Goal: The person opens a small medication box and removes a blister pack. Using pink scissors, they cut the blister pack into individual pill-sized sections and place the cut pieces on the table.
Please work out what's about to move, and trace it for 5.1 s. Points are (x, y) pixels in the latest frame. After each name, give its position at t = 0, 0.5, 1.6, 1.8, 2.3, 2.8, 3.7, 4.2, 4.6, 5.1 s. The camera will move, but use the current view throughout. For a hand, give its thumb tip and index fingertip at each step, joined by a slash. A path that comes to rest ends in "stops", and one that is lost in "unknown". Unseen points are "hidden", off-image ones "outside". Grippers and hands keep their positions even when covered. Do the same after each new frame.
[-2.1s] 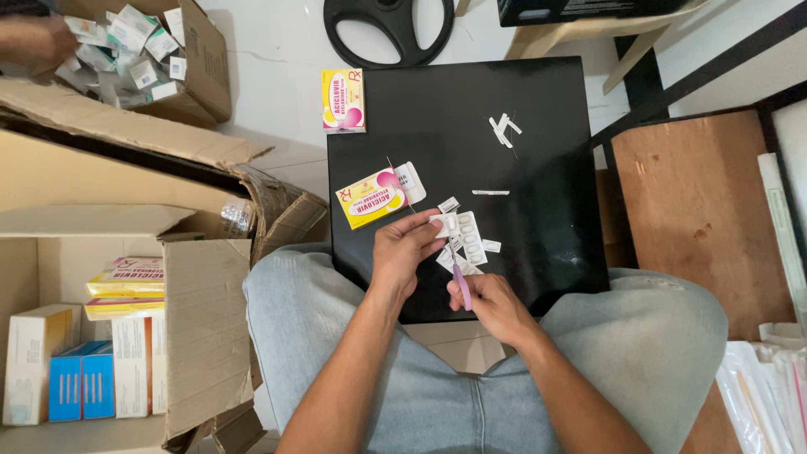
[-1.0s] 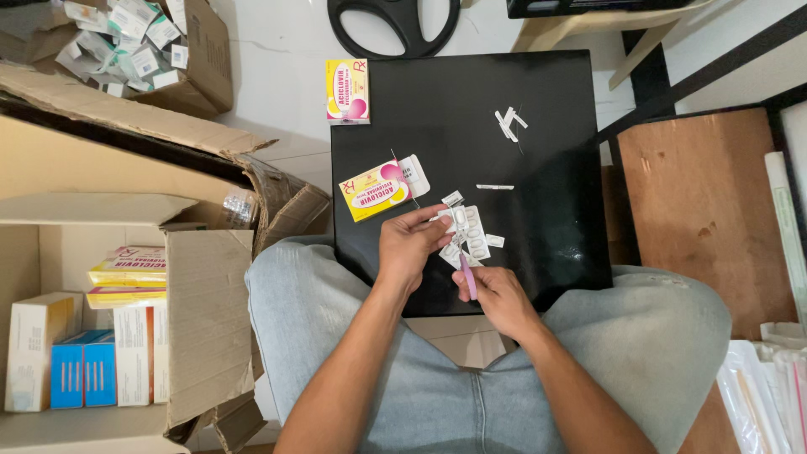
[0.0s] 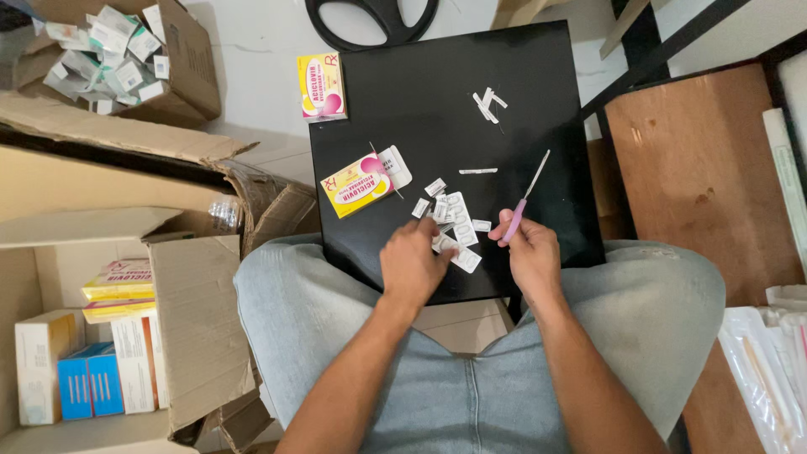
pink-handled scissors: (520, 209) (518, 207) (452, 245) stops
white blister pack strip: (456, 253) (448, 255) (391, 196) (391, 198) (407, 210) (409, 213) (409, 210) (410, 205) (416, 212) (418, 213)
left hand: (454, 253)/(432, 238) (450, 261)/(431, 243) (402, 195)/(398, 180) (403, 196)/(397, 178) (426, 206)/(426, 192) (430, 211)/(430, 196) (427, 208)/(426, 201) (414, 202)/(416, 192) (423, 209)/(426, 200) (423, 210)/(425, 202)
right hand: (503, 212)/(492, 235) (503, 210)/(491, 236) (446, 263)/(445, 275) (440, 263)/(443, 279) (437, 263)/(441, 276) (439, 264)/(444, 279) (446, 257)/(457, 287) (440, 266)/(445, 284) (441, 263)/(447, 280) (444, 265)/(452, 283)

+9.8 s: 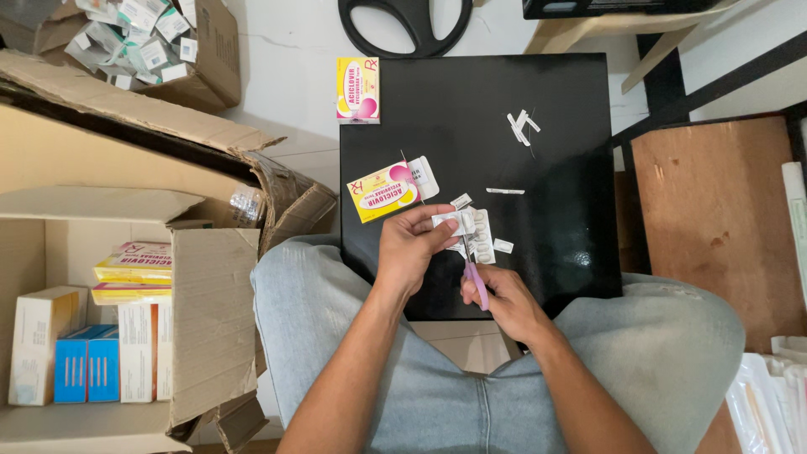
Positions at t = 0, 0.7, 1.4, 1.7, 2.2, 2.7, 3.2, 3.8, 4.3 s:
pink-handled scissors: (472, 267) (469, 266) (481, 258) (472, 270) (475, 263) (472, 262) (469, 269) (563, 230) (563, 225)
white blister pack strip: (453, 223) (452, 224) (440, 211) (448, 211) (462, 221) (459, 221) (451, 226) hidden hidden
left hand: (453, 223)/(454, 209) (454, 224)/(455, 214) (437, 214)/(439, 199) (439, 213)/(438, 202) (459, 223)/(458, 212) (458, 223)/(456, 210) (454, 228)/(446, 221) (498, 264)/(494, 247) (495, 281)/(500, 270)
right hand: (467, 288)/(467, 296) (464, 280)/(469, 300) (478, 264)/(471, 292) (466, 283)/(465, 304) (467, 278)/(470, 295) (465, 275)/(470, 294) (459, 276)/(474, 306) (548, 228)/(528, 248) (553, 239)/(545, 231)

